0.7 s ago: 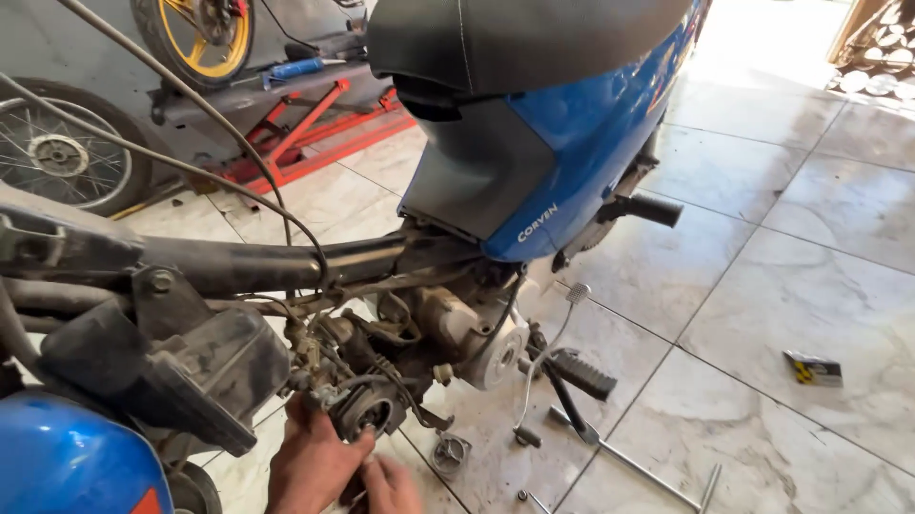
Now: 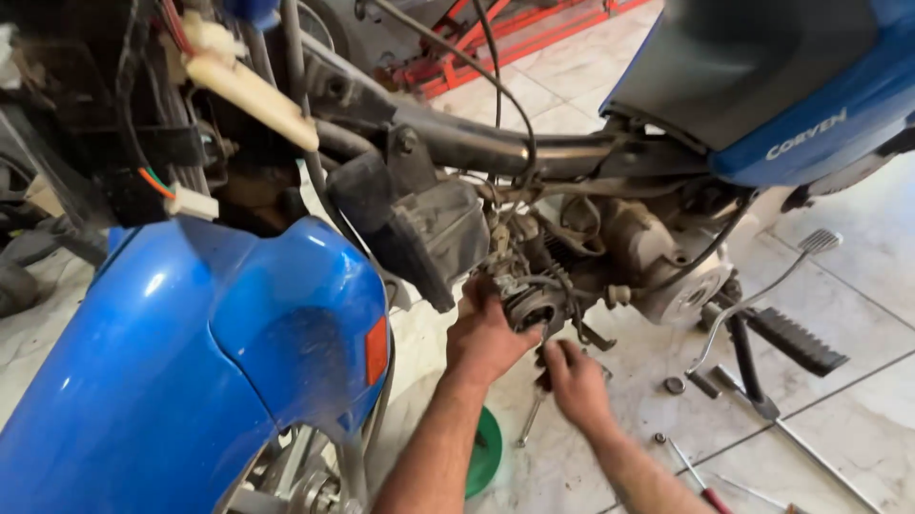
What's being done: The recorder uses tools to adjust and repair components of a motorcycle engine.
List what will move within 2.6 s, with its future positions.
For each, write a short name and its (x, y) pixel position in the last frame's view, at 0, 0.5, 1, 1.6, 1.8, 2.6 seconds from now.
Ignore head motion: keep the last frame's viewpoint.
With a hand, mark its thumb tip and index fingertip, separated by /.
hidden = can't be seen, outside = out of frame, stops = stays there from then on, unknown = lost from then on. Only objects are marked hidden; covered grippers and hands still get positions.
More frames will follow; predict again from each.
small metal hand tool: (546, 363) (522, 365) (554, 343) (542, 336) (538, 339) (548, 320)
left hand: (538, 331)/(483, 278) (538, 327)/(485, 276) (540, 323)/(486, 271) (541, 318)/(485, 271) (539, 320)/(488, 272) (531, 312)/(486, 271)
right hand: (551, 346)/(540, 355) (540, 342)/(516, 355) (553, 331)/(548, 346) (547, 329)/(538, 341) (538, 330)/(530, 342) (537, 316)/(550, 311)

